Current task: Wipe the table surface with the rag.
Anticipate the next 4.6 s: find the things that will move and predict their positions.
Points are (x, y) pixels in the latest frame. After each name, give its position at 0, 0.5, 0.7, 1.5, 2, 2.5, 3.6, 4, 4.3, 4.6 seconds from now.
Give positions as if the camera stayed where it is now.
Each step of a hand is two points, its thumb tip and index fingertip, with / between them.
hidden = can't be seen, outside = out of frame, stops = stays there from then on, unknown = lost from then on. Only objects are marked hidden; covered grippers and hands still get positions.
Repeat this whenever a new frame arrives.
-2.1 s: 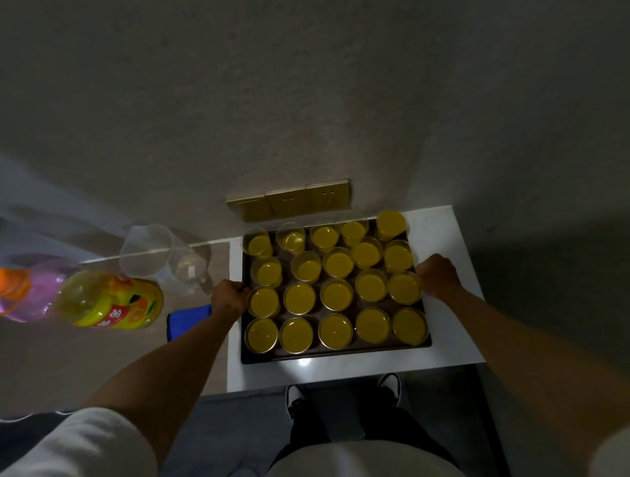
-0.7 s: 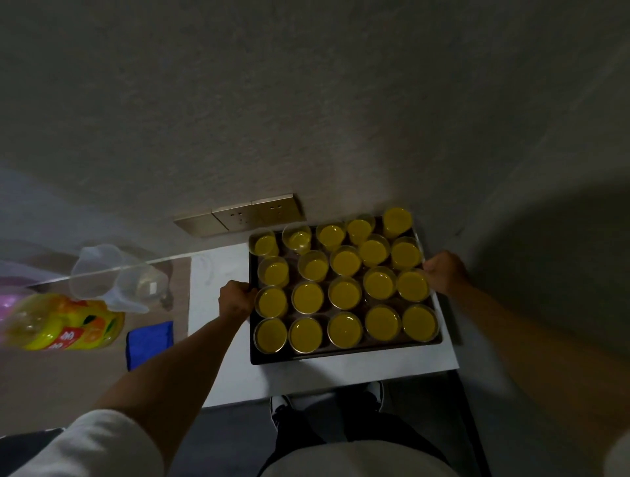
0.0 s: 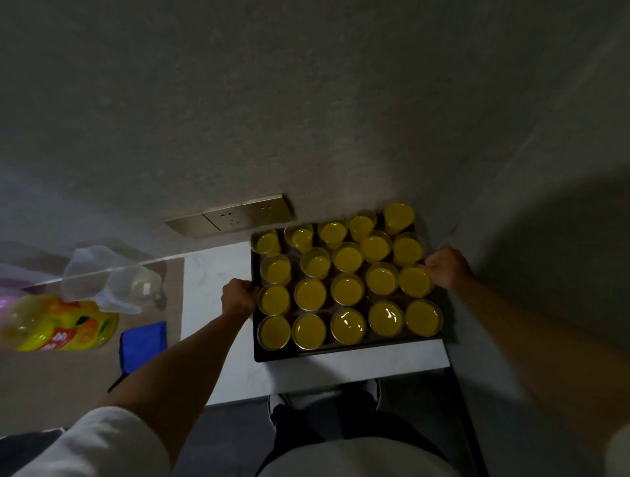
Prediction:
blue rag: (143, 345) (143, 345) (143, 345) (143, 345) (143, 345) (143, 345) (150, 347) (196, 344) (211, 333) (205, 296)
left hand: (259, 286)/(257, 298) (258, 289)/(257, 301) (260, 287)/(259, 297) (248, 279)/(250, 285) (237, 281)/(242, 287) (206, 298)/(212, 306) (165, 362)/(146, 334) (215, 378)/(200, 343) (236, 366)/(210, 328) (226, 315)/(205, 288)
right hand: (434, 271)/(434, 276) (421, 268)/(427, 277) (422, 267)/(429, 275) (431, 253)/(427, 262) (428, 240)/(423, 247) (366, 253)/(366, 242) (165, 364)/(169, 338) (202, 367)/(201, 334) (219, 347)/(217, 317) (209, 299)/(209, 274)

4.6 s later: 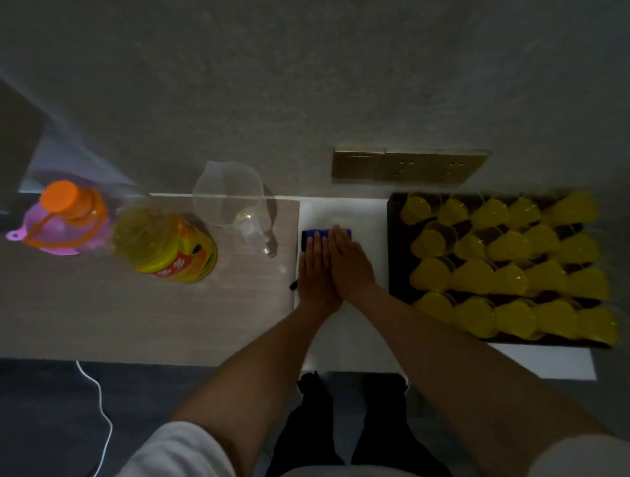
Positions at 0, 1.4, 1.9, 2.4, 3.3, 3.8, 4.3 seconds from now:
blue rag: (326, 251) (365, 261) (366, 317) (341, 348) (344, 365) (395, 380) (422, 380)
left hand: (341, 277)/(321, 242) (376, 281)/(363, 246) (369, 334)/(360, 301) (353, 364)/(333, 321) (351, 364)/(332, 327) (406, 397)/(382, 346) (414, 402)/(407, 350)
right hand: (331, 256)/(333, 228) (366, 271)/(366, 237) (365, 325)/(368, 293) (335, 348)/(337, 317) (335, 374)/(346, 335) (384, 381)/(389, 344) (404, 379)/(423, 349)

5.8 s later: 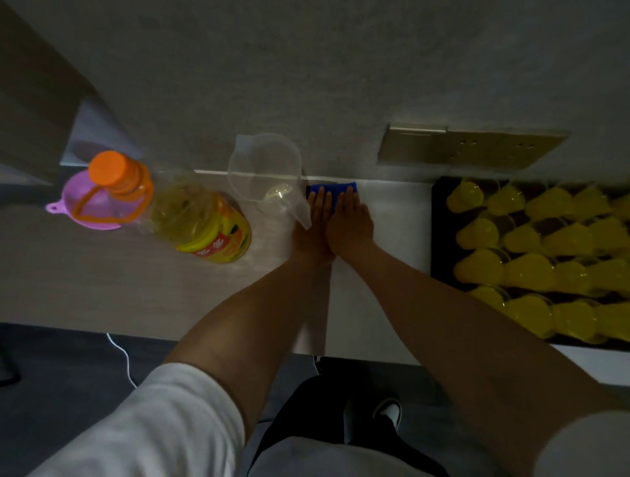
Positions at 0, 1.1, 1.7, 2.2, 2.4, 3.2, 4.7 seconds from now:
blue rag: (332, 201) (337, 215) stops
clear plastic measuring jug: (270, 177) (270, 177) (268, 180) (323, 175) (361, 186) (421, 194) (439, 188)
left hand: (341, 230)/(327, 194) (307, 245)/(313, 255) (285, 234)/(269, 244) (343, 231)/(310, 209) (375, 242)/(343, 217) (428, 255)/(402, 220) (361, 245)/(330, 227)
right hand: (334, 215)/(345, 191) (306, 222)/(320, 187) (291, 197)/(303, 198) (351, 209)/(362, 207) (398, 227)/(407, 222) (455, 238)/(459, 234) (412, 249)/(437, 211)

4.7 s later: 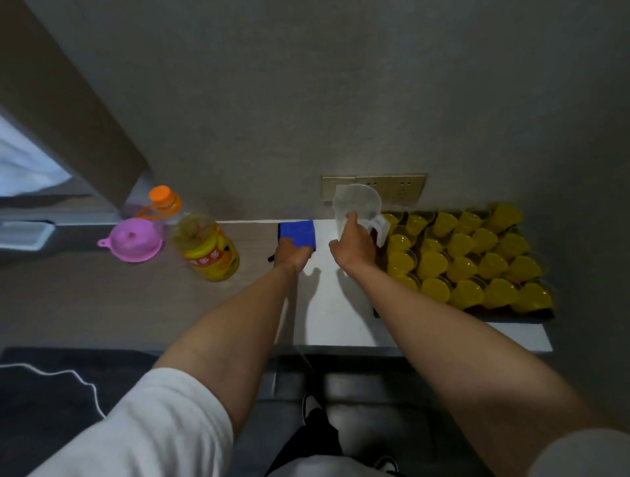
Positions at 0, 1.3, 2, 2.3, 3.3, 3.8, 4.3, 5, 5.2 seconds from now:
juice bottle with orange cap: (199, 239) (204, 237) (281, 244) (318, 243) (351, 244) stops
left hand: (309, 249)/(290, 243) (219, 256)/(193, 251) (292, 273)/(265, 259) (331, 273)/(303, 257) (356, 275)/(330, 253) (340, 286)/(307, 260) (297, 278)/(282, 266) (285, 236)/(282, 242) (287, 239)/(284, 248)
right hand: (336, 242)/(349, 217) (202, 258)/(218, 227) (280, 268)/(295, 241) (315, 270)/(335, 245) (347, 264)/(377, 243) (332, 284)/(369, 271) (306, 272)/(318, 270) (302, 240)/(316, 231) (302, 242)/(314, 240)

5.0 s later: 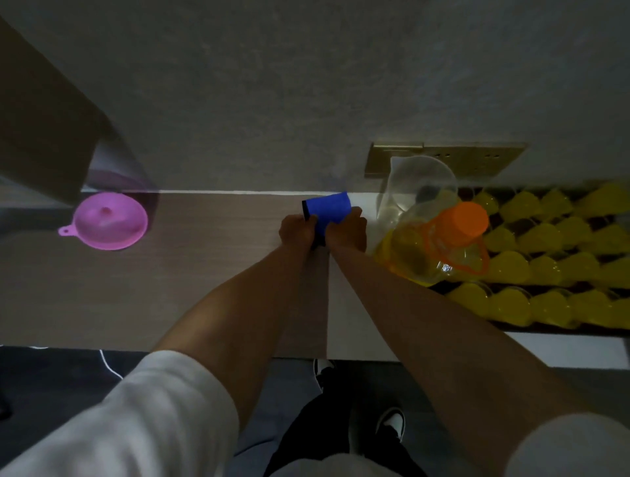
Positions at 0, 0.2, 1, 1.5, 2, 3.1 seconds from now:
blue rag: (326, 213) (325, 225) (339, 316) (409, 337) (409, 335) (415, 351)
left hand: (312, 217)/(306, 222) (315, 221)/(309, 229) (325, 300)/(314, 296) (382, 328)/(379, 323) (388, 322)/(375, 310) (387, 318)/(381, 315)
right hand: (337, 225)/(353, 212) (336, 227)/(350, 223) (352, 292)/(354, 296) (422, 317)/(427, 310) (410, 331)/(410, 315) (402, 329)/(393, 327)

